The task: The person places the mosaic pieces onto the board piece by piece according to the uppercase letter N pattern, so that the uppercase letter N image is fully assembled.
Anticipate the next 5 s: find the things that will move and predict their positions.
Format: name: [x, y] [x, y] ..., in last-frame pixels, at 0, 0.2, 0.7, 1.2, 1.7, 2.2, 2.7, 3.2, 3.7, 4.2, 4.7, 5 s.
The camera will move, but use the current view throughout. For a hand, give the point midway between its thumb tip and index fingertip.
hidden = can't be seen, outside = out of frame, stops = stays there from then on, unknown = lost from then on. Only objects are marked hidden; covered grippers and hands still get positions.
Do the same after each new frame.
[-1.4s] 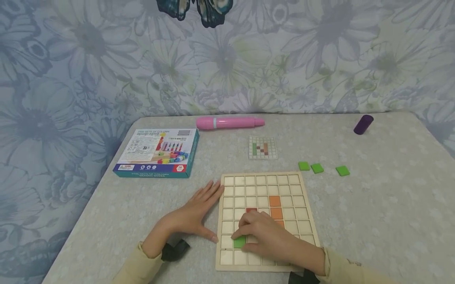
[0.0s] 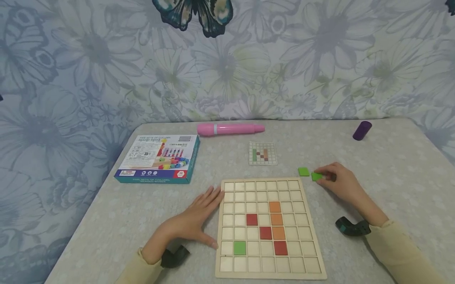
green square tile: [317, 176] [317, 177] [308, 172] [258, 204] [241, 229] [240, 233] stops
green square tile: [304, 171] [304, 171] [304, 171] [304, 171] [304, 171] [304, 171] [304, 171] [304, 171] [304, 171] [303, 172] [301, 169] [278, 176]
right hand: [311, 176] [311, 176] [304, 173] [252, 206] [234, 231] [232, 234] [235, 228] [286, 173] [295, 172] [295, 173] [291, 170] [269, 178]

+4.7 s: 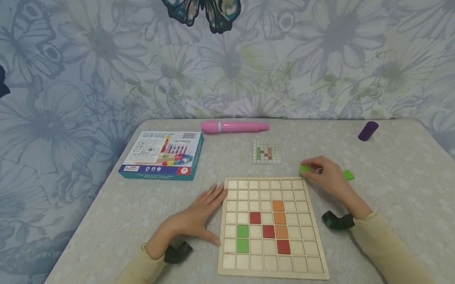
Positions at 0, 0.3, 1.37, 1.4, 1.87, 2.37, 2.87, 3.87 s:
green square tile: [305, 169] [282, 175] [243, 216] stops
right hand: [295, 169] [274, 177] [235, 216] [235, 216] [248, 202] [350, 171] [337, 179] unknown

